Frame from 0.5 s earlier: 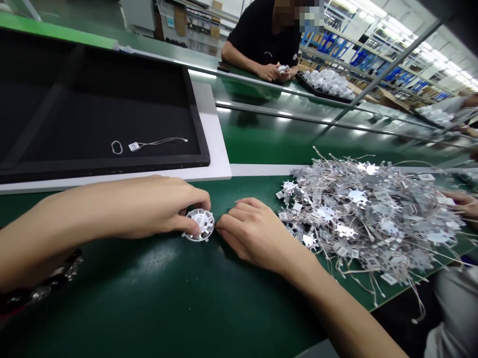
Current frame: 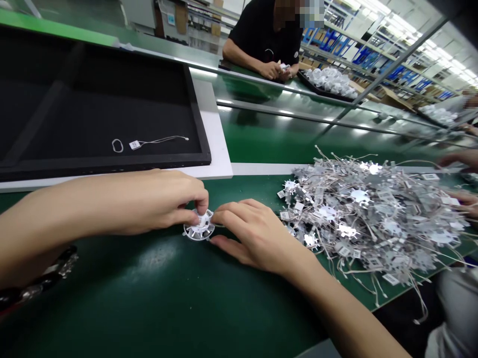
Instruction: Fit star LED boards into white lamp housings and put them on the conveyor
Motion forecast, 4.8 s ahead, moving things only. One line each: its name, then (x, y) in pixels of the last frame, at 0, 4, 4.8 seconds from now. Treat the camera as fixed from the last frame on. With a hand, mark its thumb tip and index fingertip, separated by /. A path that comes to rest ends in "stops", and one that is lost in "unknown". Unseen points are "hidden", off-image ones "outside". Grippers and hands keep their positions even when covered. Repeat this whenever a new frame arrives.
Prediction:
white round lamp housing: (199, 226) (233, 192) (233, 192)
star LED board with wire: hidden (265, 192) (232, 192)
right hand: (211, 239)/(212, 227) (330, 174)/(340, 162) (284, 178)/(278, 171)

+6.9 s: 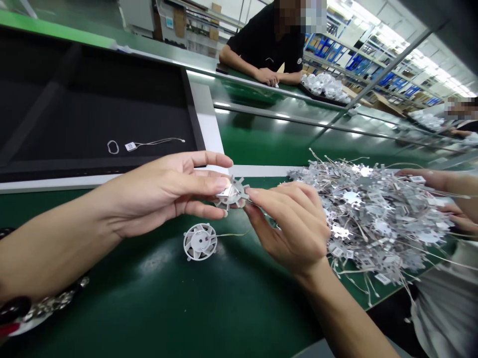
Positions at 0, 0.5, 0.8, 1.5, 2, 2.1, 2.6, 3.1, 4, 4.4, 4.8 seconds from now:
star LED board with wire: (234, 194) (237, 198) (239, 200) (232, 203) (234, 201) (234, 201) (230, 204) (226, 207) (218, 219) (225, 224) (224, 228)
left hand: (234, 182)/(234, 165) (242, 189)/(243, 173) (245, 201)/(246, 182) (245, 203)/(250, 193) (243, 206)/(251, 192) (243, 207)/(249, 193) (239, 212)/(250, 201) (238, 217)/(240, 206) (230, 230)/(228, 211) (238, 235)/(238, 217) (232, 237)/(233, 223)
right hand: (247, 204)/(234, 203) (253, 203)/(246, 214) (244, 201)/(253, 226) (234, 226)/(242, 199) (232, 218)/(238, 200) (232, 218)/(237, 200) (227, 224)/(228, 203) (225, 228)/(222, 204) (220, 224)/(224, 234) (237, 226)/(234, 233) (226, 237)/(233, 245)

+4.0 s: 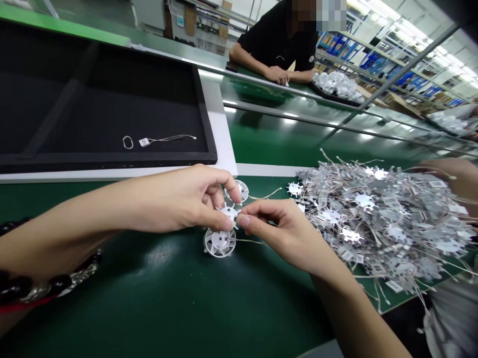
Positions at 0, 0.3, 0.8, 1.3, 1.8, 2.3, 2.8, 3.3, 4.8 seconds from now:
white round lamp housing: (220, 241) (220, 241) (220, 241) (224, 241) (224, 241) (223, 241) (224, 241) (225, 240) (226, 213)
star LED board with wire: (229, 216) (237, 220) (234, 225) (225, 239) (227, 239) (225, 240) (225, 239) (225, 238) (225, 212)
left hand: (241, 227)/(238, 208) (250, 231)/(250, 214) (242, 234)/(244, 220) (218, 248)/(216, 238) (223, 248)/(220, 241) stops
right hand: (232, 221)/(234, 231) (249, 222)/(246, 230) (237, 233)/(243, 242) (232, 238)/(245, 249) (235, 238)/(245, 247) (234, 239)/(241, 247) (243, 239)/(245, 248) (245, 242)/(248, 254) (226, 223)/(222, 203)

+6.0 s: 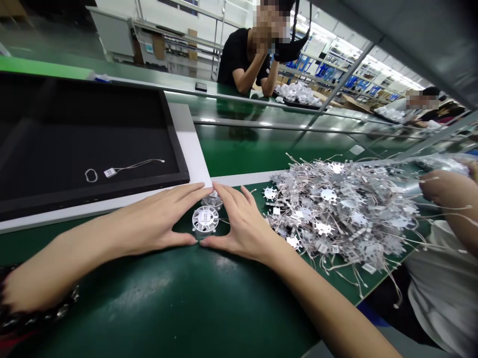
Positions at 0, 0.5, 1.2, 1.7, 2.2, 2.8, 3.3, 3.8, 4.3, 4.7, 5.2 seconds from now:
white round lamp housing: (212, 199) (208, 208) (213, 214) (230, 197) (232, 140) (213, 116) (211, 112) (216, 112) (223, 112) (230, 112) (230, 112)
white round lamp housing: (205, 221) (204, 234) (212, 238) (229, 222) (231, 160) (209, 120) (206, 116) (209, 115) (214, 113) (220, 110) (220, 110)
star LED board with wire: (205, 219) (204, 232) (212, 237) (231, 221) (234, 159) hidden hidden hidden hidden hidden hidden
left hand: (195, 240)/(211, 190) (198, 250)/(215, 197) (193, 248)/(212, 207) (194, 225)/(204, 207) (199, 236)/(209, 217) (199, 222)/(202, 219) (201, 217)/(206, 216) (197, 218)/(199, 218) (203, 217)/(205, 217) (199, 230)/(204, 221) (196, 223)/(207, 218)
right hand: (200, 244)/(209, 183) (196, 257)/(204, 183) (206, 255)/(202, 190) (221, 235)/(223, 175) (220, 170)/(225, 117) (209, 119)/(214, 114) (210, 112)/(215, 108) (210, 118)/(212, 114) unknown

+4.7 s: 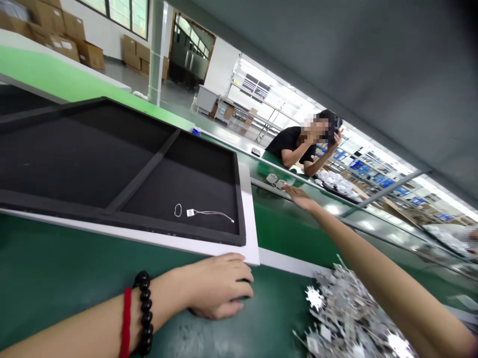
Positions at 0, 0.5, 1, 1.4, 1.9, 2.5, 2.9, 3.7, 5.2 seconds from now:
star LED board with wire: hidden hidden hidden hidden hidden hidden (281, 346) (265, 312) (256, 315)
star LED board with wire: hidden hidden hidden hidden hidden hidden (285, 347) (258, 328) (269, 336)
star LED board with wire: hidden hidden hidden hidden hidden hidden (298, 327) hidden (297, 313)
left hand: (242, 308)/(247, 297) (243, 298)/(252, 296) (245, 299)/(253, 295) (244, 297)/(252, 294) (244, 298)/(252, 293) (245, 299)/(253, 296) (267, 276)/(268, 277) (287, 295)/(278, 305) (276, 281)/(267, 296)
right hand: (278, 192)/(280, 188) (316, 303)/(308, 286) (340, 312)/(330, 324) (317, 294)/(310, 296) (330, 293)/(328, 307) (356, 310)/(342, 311) (318, 332)/(310, 347) (266, 344)/(270, 292) outside

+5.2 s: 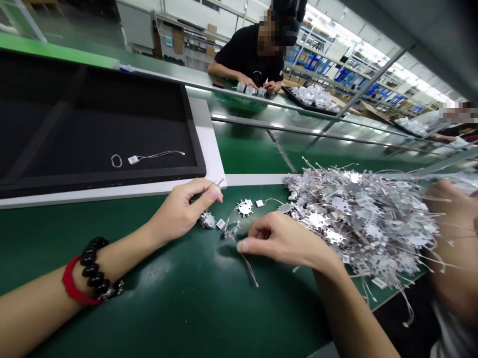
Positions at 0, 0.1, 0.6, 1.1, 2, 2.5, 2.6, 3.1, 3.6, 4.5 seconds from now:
star LED board with wire: (208, 220) (209, 220) (205, 211) (189, 214) (192, 226) (194, 233) (195, 235) (191, 235) (187, 235) (188, 230)
star LED board with wire: (232, 232) (233, 235) (228, 227) (232, 225) (234, 224) (233, 226) (233, 226) (225, 234) (221, 233) (198, 222)
star LED board with wire: (245, 208) (245, 208) (245, 208) (245, 208) (245, 208) (245, 208) (245, 208) (245, 208) (245, 208) (244, 229)
left hand: (222, 190)/(220, 205) (222, 189)/(220, 205) (215, 174)/(218, 191) (206, 166)/(210, 186) (232, 202)/(237, 216) (237, 207)/(230, 220) (236, 201)/(226, 218) (241, 207)/(232, 225) (236, 191)/(220, 215) (225, 173)/(222, 190)
right hand: (234, 244)/(255, 254) (235, 255)/(250, 265) (234, 233)/(231, 233) (236, 225)/(230, 228) (232, 210)/(231, 219) (230, 212)/(231, 228) (230, 213)/(232, 229) (226, 224)/(227, 232) (232, 218)/(220, 214) (245, 209)/(237, 211)

